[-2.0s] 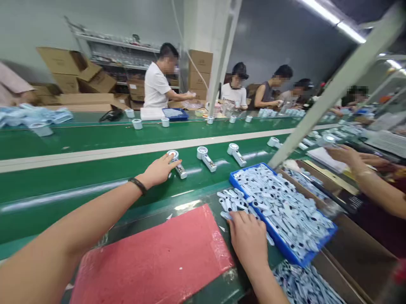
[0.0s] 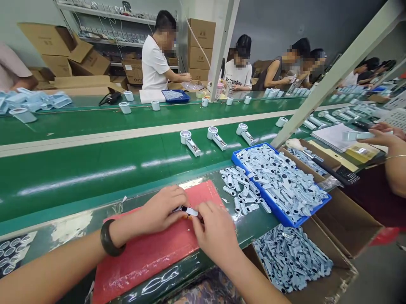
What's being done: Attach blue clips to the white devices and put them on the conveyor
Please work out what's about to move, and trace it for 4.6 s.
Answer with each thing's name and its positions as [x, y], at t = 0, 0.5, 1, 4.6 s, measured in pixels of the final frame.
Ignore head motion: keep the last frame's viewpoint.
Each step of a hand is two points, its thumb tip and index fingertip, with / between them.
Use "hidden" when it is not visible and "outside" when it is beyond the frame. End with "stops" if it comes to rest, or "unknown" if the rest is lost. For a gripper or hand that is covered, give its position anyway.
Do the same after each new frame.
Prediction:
white handheld fan body: [181, 209] [185, 225] [188, 227] [188, 140]
light blue clip with black dot: [190, 211] [186, 229] [188, 228] hidden
left hand: [189, 211]/[189, 212] [185, 230]/[191, 223] [183, 228]/[190, 223] [177, 215]/[179, 211]
right hand: [195, 216]/[195, 217] [192, 231]/[187, 214] [191, 234]/[187, 217] [221, 209]/[219, 206]

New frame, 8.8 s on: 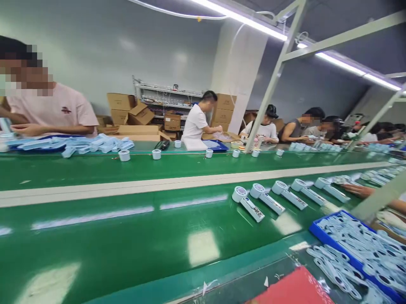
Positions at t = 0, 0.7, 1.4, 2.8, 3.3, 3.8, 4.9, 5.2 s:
white handheld fan body: hidden [176, 231] outside outside stops

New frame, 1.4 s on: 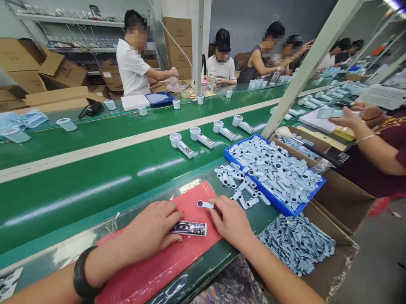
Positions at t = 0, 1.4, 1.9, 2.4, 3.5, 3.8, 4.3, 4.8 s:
light blue clip with black dot: [206, 204] [181, 246] [186, 255] [185, 260] [188, 262] [188, 264] [189, 264] [192, 268]
left hand: [181, 236]/[184, 219] [178, 244]/[185, 237] [186, 250]/[189, 245] [188, 254]/[190, 252] [191, 259]/[192, 257] [190, 260]/[191, 259] [193, 256]/[194, 258] [195, 264]/[195, 263]
right hand: [211, 208]/[206, 204] [199, 236]/[189, 237] [199, 246]/[191, 247] [200, 245]/[193, 251] [200, 247]/[198, 254] [205, 238]/[199, 240] [198, 251]/[195, 255] [203, 245]/[202, 250]

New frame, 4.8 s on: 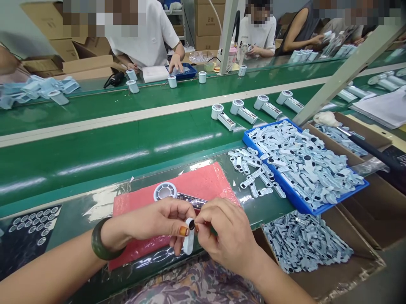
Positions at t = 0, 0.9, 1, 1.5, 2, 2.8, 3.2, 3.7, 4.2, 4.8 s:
white handheld fan body: [181, 198] [181, 198] [181, 198] [181, 198] [181, 198] [179, 202] [179, 202] [182, 214] [187, 213] [188, 121]
light blue clip with black dot: [189, 236] [188, 240] [188, 240] [189, 252] [187, 218] [184, 199] [183, 201] [183, 217] [189, 215] hidden
left hand: [193, 233]/[193, 232] [193, 237]/[190, 235] [193, 238]/[190, 236] [191, 249]/[190, 246] [186, 225]/[188, 215] [169, 207]/[179, 192] [180, 199]/[187, 199] [182, 221]/[186, 211] [181, 218]/[186, 209] [185, 121]/[195, 119]
right hand: [203, 219]/[201, 223] [198, 228]/[198, 232] [199, 227]/[199, 232] [219, 208]/[215, 211] [223, 207]/[220, 185] [192, 202]/[190, 201] [193, 203]/[190, 202] [190, 221]/[184, 204] [198, 218]/[193, 199] [215, 212]/[205, 206]

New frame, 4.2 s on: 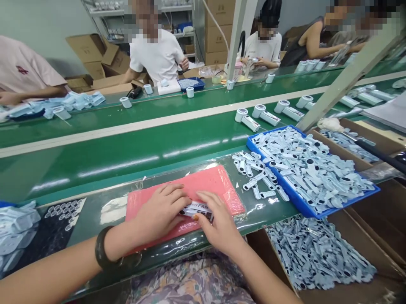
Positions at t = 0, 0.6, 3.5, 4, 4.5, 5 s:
white handheld fan body: [190, 209] [196, 126] [209, 123] stops
white handheld fan body: hidden hidden hidden [182, 194] [172, 190] [177, 204]
light blue clip with black dot: hidden hidden [216, 193] [212, 189] [187, 194] [185, 211]
left hand: [185, 213]/[190, 205] [192, 128]/[201, 126] unknown
right hand: [200, 213]/[196, 196] [216, 209]/[207, 203] [209, 197]/[216, 191] [218, 191]/[217, 191] [191, 197]/[192, 199] [192, 213]/[186, 199]

